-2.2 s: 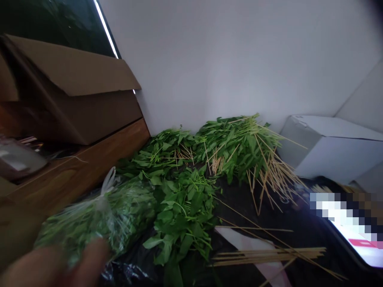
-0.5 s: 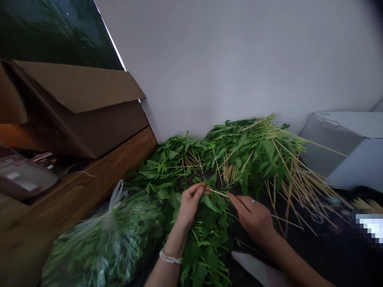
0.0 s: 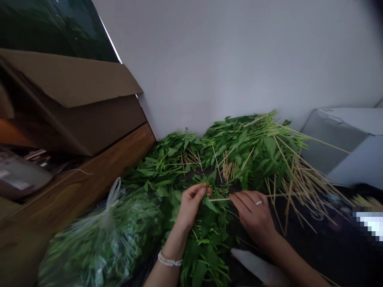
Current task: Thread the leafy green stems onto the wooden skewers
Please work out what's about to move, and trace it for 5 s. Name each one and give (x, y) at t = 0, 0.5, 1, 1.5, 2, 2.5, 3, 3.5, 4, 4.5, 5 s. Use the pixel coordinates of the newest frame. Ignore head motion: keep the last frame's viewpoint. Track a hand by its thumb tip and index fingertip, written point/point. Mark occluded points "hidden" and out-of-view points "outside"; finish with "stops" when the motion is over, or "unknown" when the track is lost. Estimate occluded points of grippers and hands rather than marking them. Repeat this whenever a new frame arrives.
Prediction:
wooden skewer: (245, 198) (239, 221) (223, 215) (217, 219) (235, 194) (251, 205) (254, 210) stops
leafy green stem: (208, 199) (209, 199) (207, 202) (208, 198) (203, 192) (208, 201) (209, 202) stops
left hand: (207, 188)/(208, 185) (204, 188)/(206, 187) (205, 190)/(206, 189) (210, 193)/(210, 191) (196, 183)/(196, 181) (206, 188)/(207, 186) (209, 190)/(208, 187) (208, 190)/(207, 187) (208, 190)/(207, 188) (209, 191)/(208, 190) (211, 192)/(210, 191)
right hand: (239, 203)/(228, 196) (236, 217)/(228, 214) (231, 229)/(217, 219) (224, 208)/(218, 212) (238, 198)/(230, 195) (234, 202)/(228, 194) (240, 203)/(228, 195) (239, 203)/(229, 195) (239, 204)/(228, 195) (240, 204)/(228, 197) (237, 204)/(227, 198)

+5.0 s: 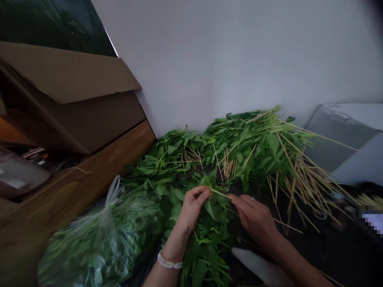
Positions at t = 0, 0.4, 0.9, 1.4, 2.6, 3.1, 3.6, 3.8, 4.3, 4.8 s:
wooden skewer: (255, 210) (254, 213) (248, 217) (263, 200) (253, 210) (253, 211) (253, 211) (254, 212) (254, 213) (250, 213)
leafy green stem: (209, 204) (210, 205) (217, 213) (237, 186) (219, 209) hidden hidden hidden hidden hidden
leafy green stem: hidden hidden hidden hidden (206, 199) (205, 207) (205, 207) (205, 207) (206, 208) (216, 211)
left hand: (211, 191)/(211, 190) (212, 192)/(212, 192) (223, 201)/(224, 202) (217, 201)/(222, 198) (210, 190)/(211, 187) (210, 190)/(208, 187) (209, 190)/(209, 188) (210, 190)/(209, 188) (211, 191)/(210, 190) (216, 193)/(220, 193)
right hand: (239, 204)/(228, 197) (236, 205)/(226, 202) (231, 208)/(223, 204) (254, 192)/(248, 186) (236, 204)/(228, 197) (237, 204)/(228, 197) (237, 204)/(228, 196) stops

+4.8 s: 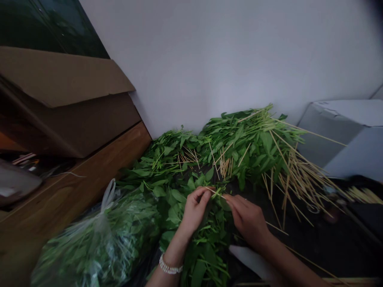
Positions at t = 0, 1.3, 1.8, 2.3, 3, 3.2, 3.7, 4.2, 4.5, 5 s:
wooden skewer: (246, 210) (261, 203) (244, 205) (244, 205) (248, 208) (248, 208) (248, 209) (250, 210) (249, 211) (253, 205)
leafy green stem: (213, 210) (234, 212) (213, 216) (212, 214) (212, 214) (212, 214) (212, 214) (212, 215) (211, 216) (218, 206)
leafy green stem: hidden hidden (203, 199) (204, 200) (202, 202) (202, 202) (203, 203) (203, 203) (205, 204) (209, 192)
left hand: (212, 193)/(216, 192) (215, 200)/(222, 195) (209, 191)/(211, 182) (208, 189)/(211, 184) (204, 188)/(204, 186) (205, 189)/(205, 186) (206, 189)/(204, 187) (207, 191)/(205, 188) (209, 192)/(207, 191) (202, 187)/(205, 187)
right hand: (230, 204)/(222, 197) (250, 194)/(244, 189) (233, 204)/(223, 197) (233, 203)/(224, 195) (232, 205)/(225, 195) (232, 204)/(225, 195) (233, 204)/(225, 195) (233, 204)/(225, 196) (234, 204)/(224, 197) (241, 199)/(232, 190)

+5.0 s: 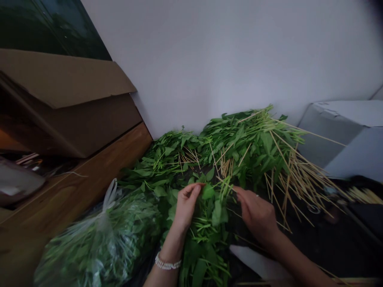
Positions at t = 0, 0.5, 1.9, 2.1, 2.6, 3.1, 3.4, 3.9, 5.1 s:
wooden skewer: (253, 204) hidden (248, 210) (248, 210) (249, 212) (248, 212) (254, 203) (260, 198) (253, 198)
leafy green stem: (218, 206) hidden (216, 214) (217, 214) (217, 216) (215, 219) (224, 208) (241, 205) (224, 205)
leafy green stem: (209, 191) hidden (208, 201) (208, 201) (208, 203) (210, 208) (218, 198) (231, 192) (220, 194)
leafy green stem: hidden hidden (202, 194) (202, 194) (202, 195) (205, 198) (210, 193) (212, 189) (208, 187)
left hand: (203, 187)/(205, 187) (200, 216)/(211, 212) (204, 190)/(204, 188) (204, 191)/(204, 189) (206, 192)/(204, 191) (212, 196)/(210, 195) (203, 191)/(204, 194) (210, 229)/(213, 222) (189, 185)/(190, 183)

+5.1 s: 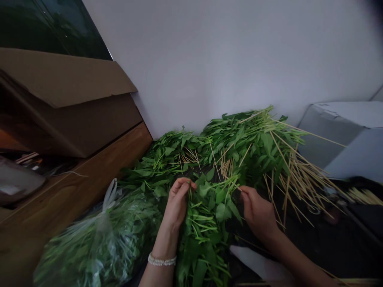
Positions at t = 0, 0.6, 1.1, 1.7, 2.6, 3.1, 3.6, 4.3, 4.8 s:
wooden skewer: (253, 199) (248, 208) (248, 209) (250, 211) (237, 199) (237, 186) (253, 178) (236, 189) (213, 163)
leafy green stem: (224, 205) (218, 212) (218, 212) (219, 213) (209, 204) (210, 191) (225, 165) (209, 169) (182, 157)
leafy green stem: (191, 194) (195, 194) (198, 196) (200, 196) (195, 188) (195, 179) (212, 150) (197, 155) (173, 136)
left hand: (189, 185)/(190, 183) (201, 188)/(200, 183) (205, 191)/(204, 186) (206, 192)/(205, 188) (199, 187)/(199, 184) (203, 191)/(193, 173) (219, 213)/(216, 195) (228, 192)/(233, 186) (212, 159)/(213, 163)
right hand: (243, 195)/(238, 190) (232, 205)/(224, 197) (232, 205)/(223, 196) (233, 205)/(223, 196) (232, 200)/(228, 193) (243, 191)/(239, 188) (255, 185)/(250, 182) (240, 197)/(234, 192) (239, 196)/(234, 187)

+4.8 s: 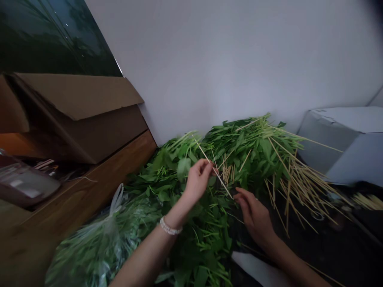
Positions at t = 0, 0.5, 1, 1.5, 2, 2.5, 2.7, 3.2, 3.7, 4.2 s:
wooden skewer: (213, 167) (201, 161) (192, 157) stops
wooden skewer: (263, 255) (263, 255) (263, 255) (286, 262) (260, 207) (261, 209) (263, 209) (257, 213) stops
leafy green stem: hidden hidden hidden hidden hidden (209, 200) (199, 183) (204, 193) (204, 196) (203, 197)
right hand: (241, 200)/(236, 191) (240, 200)/(235, 190) (248, 192)/(243, 184) (248, 192)/(242, 184) (241, 199)/(233, 192) (240, 199)/(233, 193) (241, 198)/(234, 191) (239, 206)/(227, 197) stops

